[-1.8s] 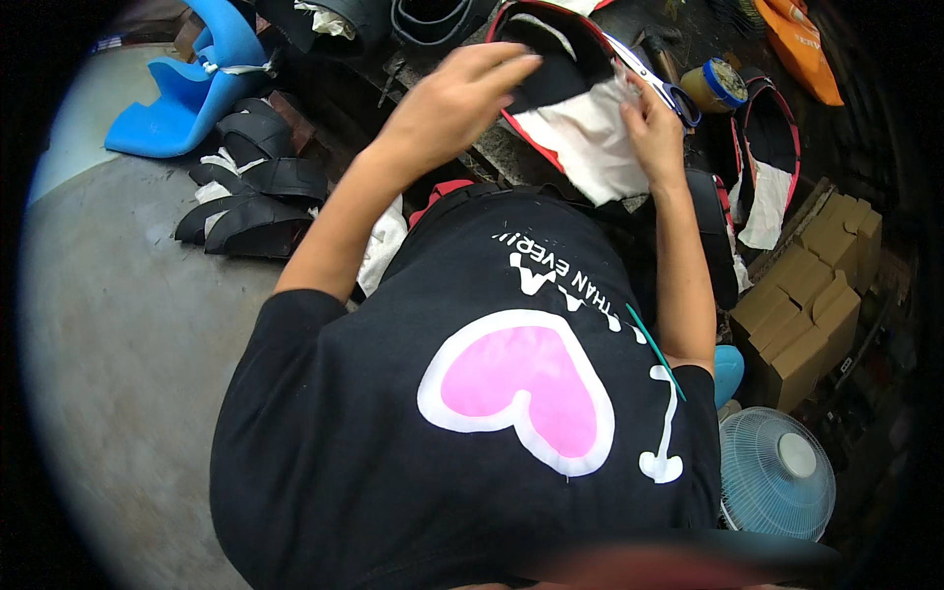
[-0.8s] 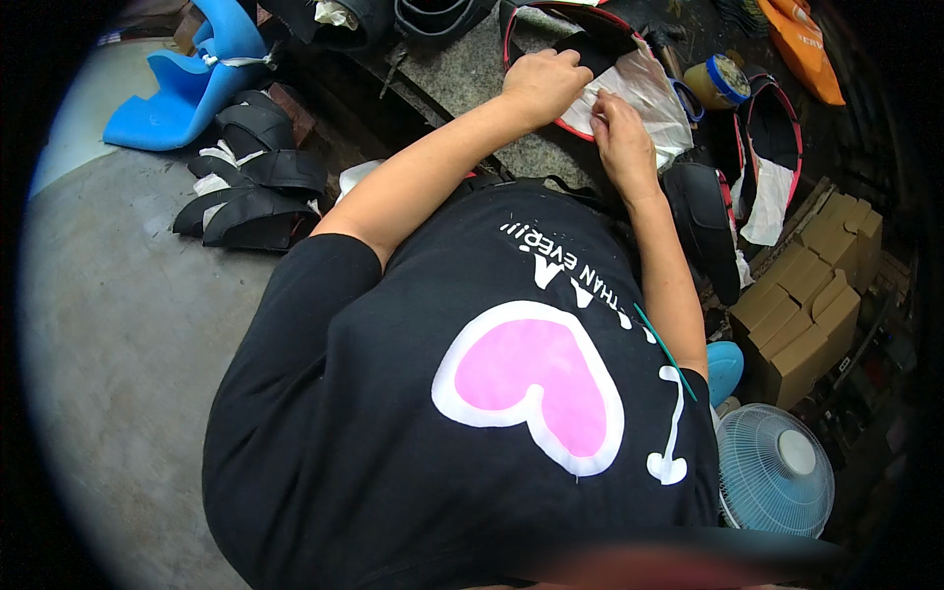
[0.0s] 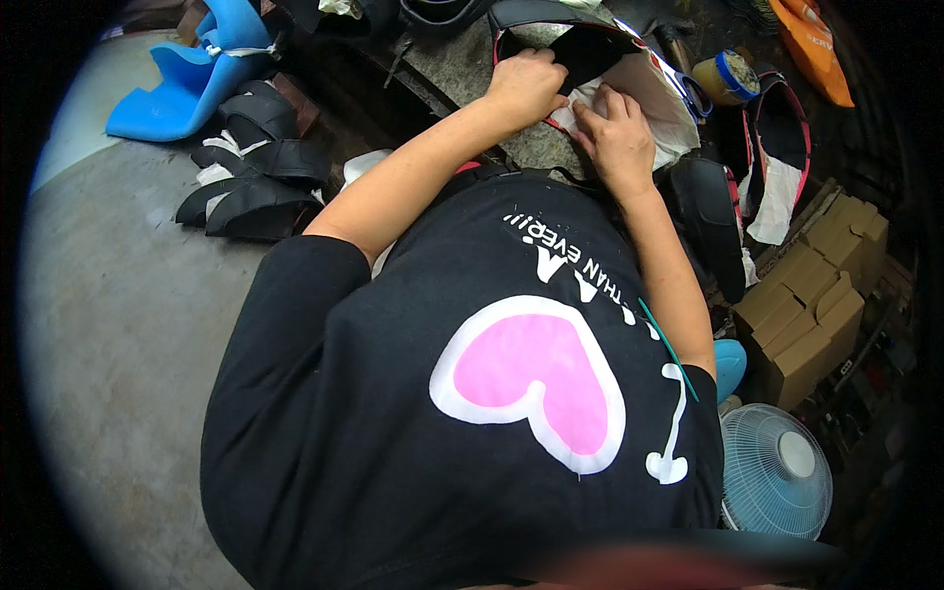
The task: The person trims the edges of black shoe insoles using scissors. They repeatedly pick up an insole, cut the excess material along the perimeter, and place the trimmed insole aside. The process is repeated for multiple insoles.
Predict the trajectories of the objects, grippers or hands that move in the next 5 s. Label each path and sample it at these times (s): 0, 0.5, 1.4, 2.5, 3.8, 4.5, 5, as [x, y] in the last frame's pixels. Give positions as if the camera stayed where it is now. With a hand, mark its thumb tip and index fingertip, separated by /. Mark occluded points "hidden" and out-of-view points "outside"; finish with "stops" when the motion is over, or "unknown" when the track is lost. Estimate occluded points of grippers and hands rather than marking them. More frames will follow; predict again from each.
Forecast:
black shoe upper with white lining and red trim: [593, 71] [585, 67] [584, 60] [580, 60] [576, 63] [582, 73] [594, 77]
left hand: [564, 100]/[555, 80] [555, 92]/[548, 78] [556, 92]/[553, 75] [556, 81]/[556, 73] [546, 91]/[551, 85] [544, 128]/[558, 113] [553, 135]/[570, 118]
right hand: [580, 134]/[579, 105] [575, 129]/[581, 107] [588, 105]/[587, 100] [586, 113]/[577, 93] [555, 142]/[543, 118] [612, 84]/[603, 73] [615, 68]/[610, 56]

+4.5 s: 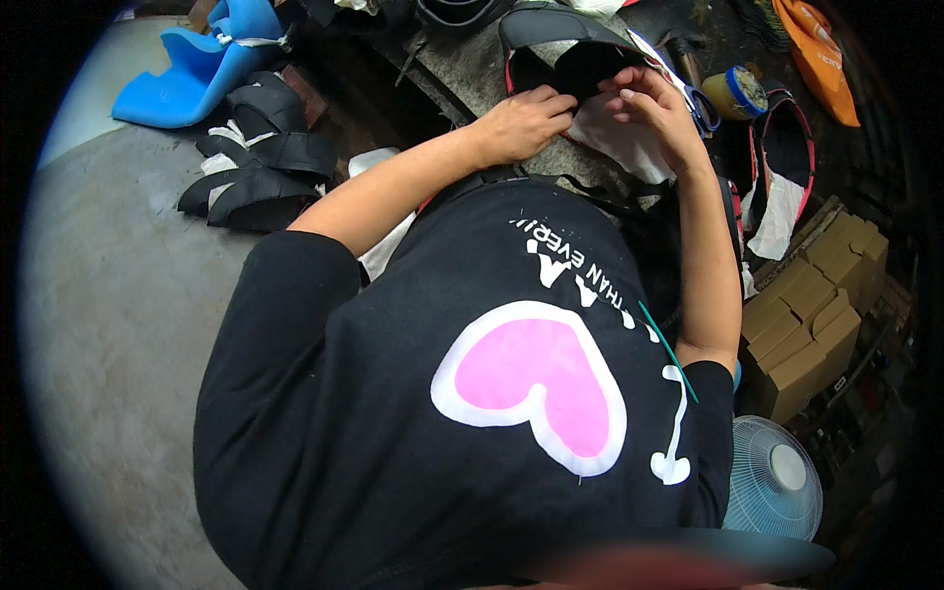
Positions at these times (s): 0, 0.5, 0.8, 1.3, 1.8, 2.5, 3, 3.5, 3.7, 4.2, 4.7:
black shoe upper with white lining and red trim: [593, 81] [605, 86] [611, 83] [611, 93] [598, 94] [646, 68] [598, 74] [559, 67] [562, 55] [528, 37] [495, 4]
left hand: [553, 135]/[567, 120] [561, 141]/[579, 126] [573, 139]/[590, 121] [568, 124]/[589, 115] [557, 126]/[596, 129] [560, 48]/[601, 32] [567, 56]/[606, 17] [555, 48]/[572, 21] [560, 18]/outside outside outside
right hand: [623, 94]/[614, 83] [626, 78]/[622, 66] [623, 73]/[620, 62] [637, 78]/[668, 59] [642, 75]/[638, 75] [711, 137]/[681, 63] [679, 119]/[677, 63] [649, 81]/[659, 46] [666, 69]/[670, 44] [690, 71]/[688, 62] [680, 125]/[688, 114]

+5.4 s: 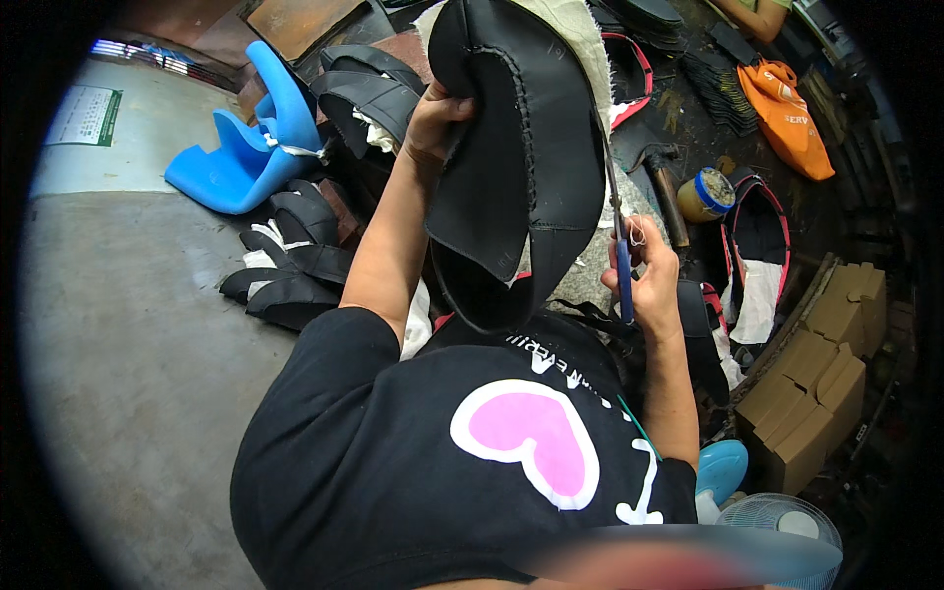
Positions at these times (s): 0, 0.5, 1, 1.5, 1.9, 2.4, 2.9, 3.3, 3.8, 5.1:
black shoe upper with white lining and red trim: [513, 159] [524, 164] [535, 182] [527, 201] [513, 216] [494, 233] [479, 252] [468, 254] [465, 262] [551, 202]
blue-handled scissors: [619, 229] [625, 234] [635, 243] [645, 254] [646, 264] [644, 279] [638, 292] [625, 294] [622, 293] [642, 211]
left hand: [458, 115]/[467, 66] [474, 122]/[496, 71] [486, 144]/[518, 93] [493, 162]/[532, 128] [495, 182]/[537, 156] [494, 205]/[536, 182] [494, 233]/[543, 221] [499, 239]/[549, 230] [497, 252]/[526, 251] [499, 186]/[471, 154]
right hand: [589, 272]/[617, 231] [595, 275]/[619, 240] [603, 284]/[627, 243] [629, 305]/[637, 265] [635, 314]/[642, 269] [651, 327]/[651, 292] [636, 334]/[666, 299] [625, 333]/[659, 296] [618, 329]/[656, 302] [603, 248]/[615, 207]

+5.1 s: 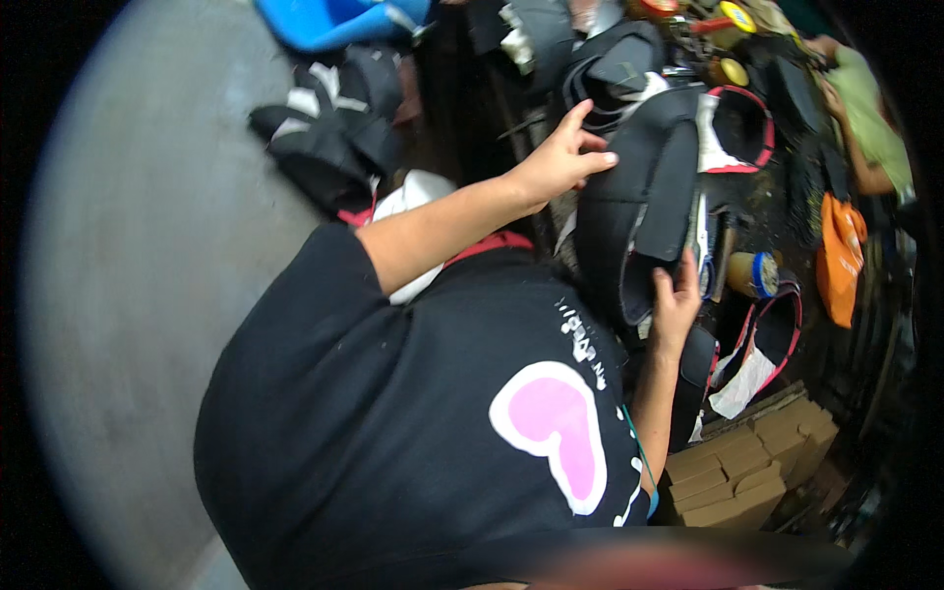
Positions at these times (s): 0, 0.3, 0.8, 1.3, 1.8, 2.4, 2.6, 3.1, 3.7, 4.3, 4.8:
black shoe upper with white lining and red trim: [642, 199] [511, 113] [306, 125] [326, 72] [336, 62] [413, 87] [422, 208] [398, 193] [409, 200] [586, 182] outside
black shoe upper with white lining and red trim: [760, 347] [760, 347] [760, 347] [760, 347] [760, 347] [760, 347] [760, 347] [760, 347] [760, 340] [812, 381] [810, 316]
left hand: [614, 158]/[595, 114] [448, 78]/[446, 57] [355, 146]/[338, 120] [353, 112]/[350, 106] [355, 93]/[354, 85] [403, 106]/[398, 104] [398, 222]/[398, 220] [357, 223]/[358, 214] [366, 221]/[370, 206] [570, 163]/[567, 124] [633, 56]/[646, 12]
right hand: [659, 264]/[685, 236] [613, 228]/[633, 182] [629, 243]/[636, 209] [652, 268]/[663, 241] [664, 282]/[675, 257] [672, 294]/[684, 273] [664, 295]/[676, 275] [700, 321]/[712, 301] [751, 367]/[760, 361] [800, 432]/[808, 433] [793, 395]/[807, 383]

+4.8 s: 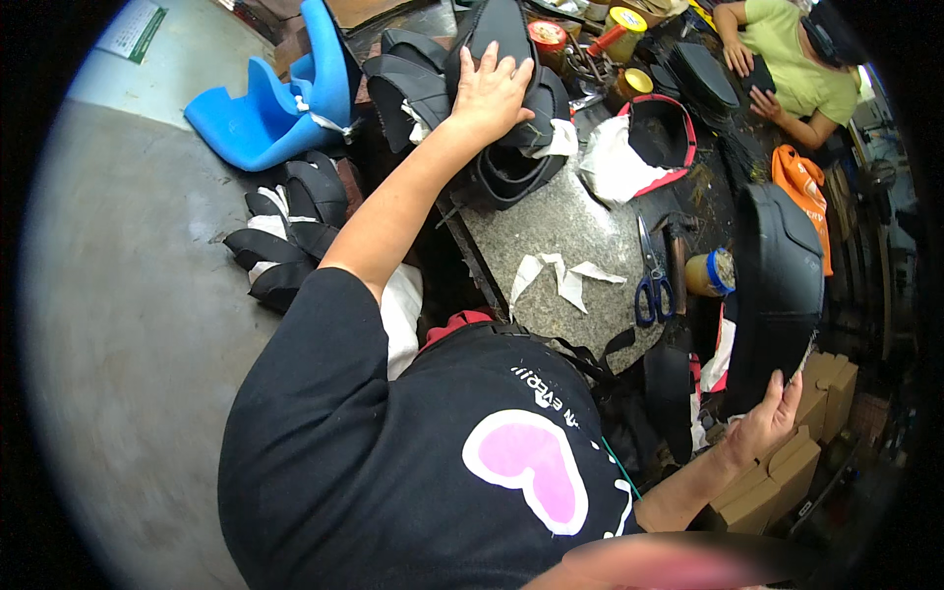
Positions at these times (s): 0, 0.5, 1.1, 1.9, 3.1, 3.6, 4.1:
black shoe upper with white lining and red trim: [774, 295] [622, 271] [673, 274] [614, 267] [584, 274] stops
white fabric scraps: [563, 277] [552, 282] [539, 287] hidden hidden hidden hidden
left hand: [533, 111]/[533, 61] [608, 259]/[592, 221] [533, 288]/[544, 276] [526, 202]/[509, 146] [561, 281]/[582, 283] [598, 275]/[630, 254] [613, 272]/[618, 264]
right hand: [778, 376]/[791, 358] [589, 320]/[596, 285] [686, 314]/[702, 290] [576, 317]/[580, 287] [619, 281]/[623, 266] [622, 286]/[631, 263] [610, 301]/[613, 287]

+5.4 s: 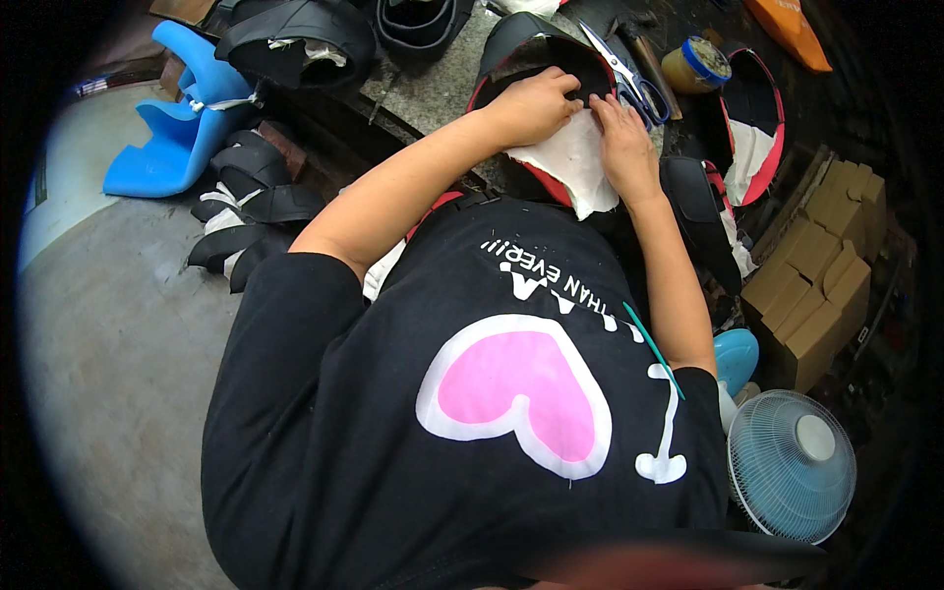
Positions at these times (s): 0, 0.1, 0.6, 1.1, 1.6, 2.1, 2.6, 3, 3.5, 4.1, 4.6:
black shoe upper with white lining and red trim: [549, 112] [547, 113] [546, 111] [547, 112] [568, 97] [570, 88] [581, 95] [582, 93] [582, 89] [583, 96] [586, 98]
left hand: [568, 116]/[575, 109] [571, 109]/[578, 99] [558, 92]/[567, 75] [552, 89]/[561, 78] [519, 67]/[528, 58] [539, 104]/[551, 91] [530, 119]/[561, 105] [546, 118]/[551, 105] [554, 114]/[545, 101] [533, 117]/[539, 103] [547, 120]/[545, 106]
right hand: [608, 120]/[595, 89] [606, 120]/[593, 94] [584, 79]/[611, 74] [572, 88]/[589, 85] [601, 65]/[624, 58] [579, 134]/[570, 119] [600, 106]/[589, 90] [581, 111]/[574, 95] [567, 105]/[562, 95] [568, 117]/[570, 101] [562, 147]/[560, 122]

